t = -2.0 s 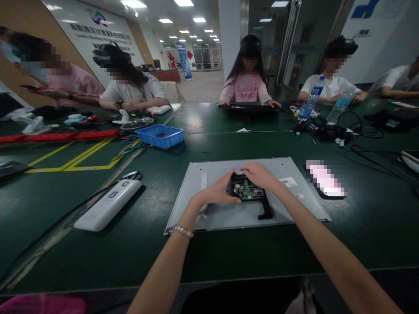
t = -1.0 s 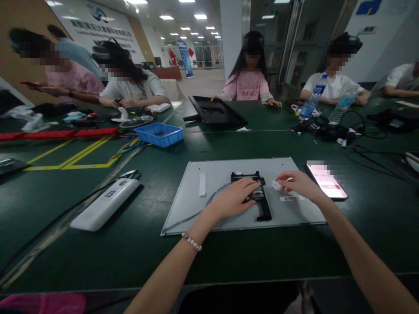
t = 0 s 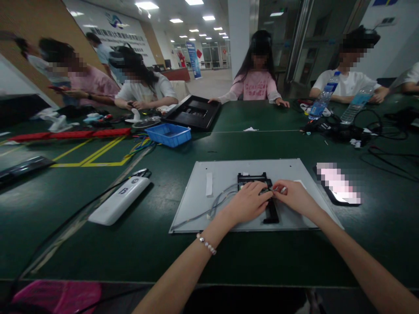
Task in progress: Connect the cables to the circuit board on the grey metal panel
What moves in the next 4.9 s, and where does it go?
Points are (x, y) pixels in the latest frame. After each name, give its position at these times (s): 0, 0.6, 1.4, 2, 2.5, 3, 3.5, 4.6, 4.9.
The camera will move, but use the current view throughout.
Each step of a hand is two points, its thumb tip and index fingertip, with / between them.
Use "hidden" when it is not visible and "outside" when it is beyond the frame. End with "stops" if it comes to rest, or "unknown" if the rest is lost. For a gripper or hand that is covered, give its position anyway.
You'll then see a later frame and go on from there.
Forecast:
long white tape strip: (209, 184) (209, 184) (211, 188) (221, 202) (221, 202) (220, 205) (224, 208) (222, 205) (221, 203)
left hand: (267, 203)/(274, 197) (268, 205)/(273, 193) (210, 181)/(212, 179) (218, 188)/(218, 188) (220, 191)/(218, 190) (214, 193)/(219, 184) (221, 204)/(219, 203) (216, 199)/(209, 202) (214, 195)/(207, 200)
right hand: (275, 193)/(273, 191) (275, 192)/(273, 194) (274, 192)/(271, 195) (253, 211)/(244, 195) (234, 250)/(223, 219) (233, 249)/(224, 222) (233, 247)/(224, 222) (234, 251)/(225, 222) (234, 247)/(225, 221)

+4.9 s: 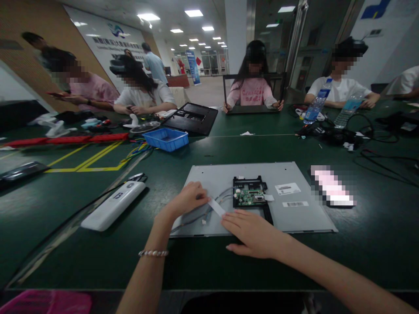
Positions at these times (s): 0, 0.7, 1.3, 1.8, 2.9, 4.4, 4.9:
long white tape strip: (217, 207) (218, 207) (210, 193) hidden (208, 190) (206, 190) (212, 177)
short white tape piece: (269, 198) (269, 198) (276, 189) (280, 189) hidden hidden hidden
small white tape piece: (240, 178) (240, 178) (240, 178) (240, 178) (271, 173) stops
left hand: (210, 199)/(203, 204) (211, 195)/(207, 196) (201, 189)/(200, 192) (216, 180)/(217, 172) (264, 172)/(268, 169) (197, 182)/(205, 182) (215, 177)/(218, 170)
right hand: (228, 251)/(220, 224) (276, 189)/(271, 186) (280, 190)/(279, 191) (282, 186)/(278, 182) (279, 186)/(272, 182) (276, 183)/(271, 174) (277, 185)/(271, 175)

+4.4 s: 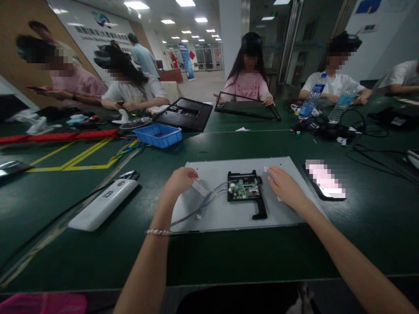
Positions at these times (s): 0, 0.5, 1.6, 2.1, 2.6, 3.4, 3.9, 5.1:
long white tape strip: (200, 188) (205, 174) (198, 182) stops
left hand: (190, 180)/(198, 179) (209, 174)/(212, 167) (230, 207)/(231, 172) (231, 207)/(233, 173) (231, 207)/(233, 174) (231, 207)/(234, 176) (230, 207)/(234, 176) (231, 209)/(230, 173)
right hand: (270, 179)/(265, 170) (271, 181)/(265, 171) (267, 185)/(264, 173) (263, 190)/(260, 175) (264, 187)/(259, 176) (266, 188)/(261, 176) (265, 187)/(262, 172) (237, 175)/(233, 175)

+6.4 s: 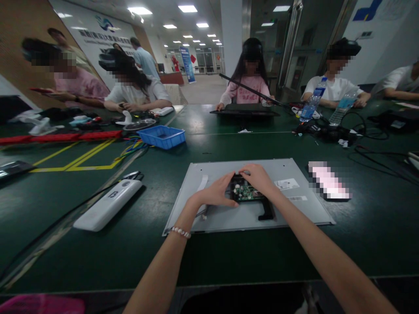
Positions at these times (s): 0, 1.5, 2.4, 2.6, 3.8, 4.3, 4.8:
short white tape piece: (281, 184) (281, 184) (278, 184) (269, 188) stops
right hand: (242, 174)/(238, 174) (269, 173)/(262, 173) (278, 183)/(274, 184) (272, 189)/(265, 187) (269, 192)/(263, 184) (270, 190)/(265, 185) (268, 192)/(267, 192)

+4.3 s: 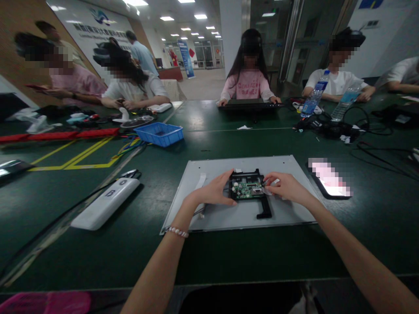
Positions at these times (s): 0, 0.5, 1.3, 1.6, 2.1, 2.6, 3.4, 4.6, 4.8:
short white tape piece: (268, 189) (267, 189) (273, 185) (279, 182) (278, 182) (280, 182) (279, 181) hidden hidden
small white tape piece: (238, 170) (238, 170) (238, 170) (238, 170) (240, 171) (251, 170) (269, 170) stops
right hand: (268, 189)/(264, 183) (266, 191)/(265, 191) (276, 184)/(275, 186) (284, 178)/(283, 178) (281, 178)/(277, 174) (285, 176)/(279, 174) (281, 178)/(278, 174) (275, 176)/(272, 171) (271, 174)/(269, 173)

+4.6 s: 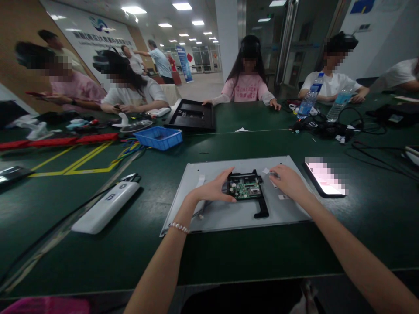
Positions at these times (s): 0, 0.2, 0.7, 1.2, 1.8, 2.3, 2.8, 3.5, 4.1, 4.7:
left hand: (234, 201)/(234, 168) (233, 201)/(234, 168) (233, 204)/(234, 169) (233, 204)/(233, 170) (233, 206)/(234, 170) (234, 205)/(234, 170) (234, 205)/(234, 170) (235, 204)/(234, 170) (234, 204)/(235, 168) (257, 197)/(262, 180)
right hand: (272, 176)/(269, 172) (269, 175)/(267, 173) (270, 173)/(268, 175) (266, 170)/(265, 175) (238, 174)/(239, 177) (238, 175)/(237, 179) (239, 175)/(235, 177) (240, 175)/(237, 178) (240, 176)/(235, 176) (278, 177)/(271, 173)

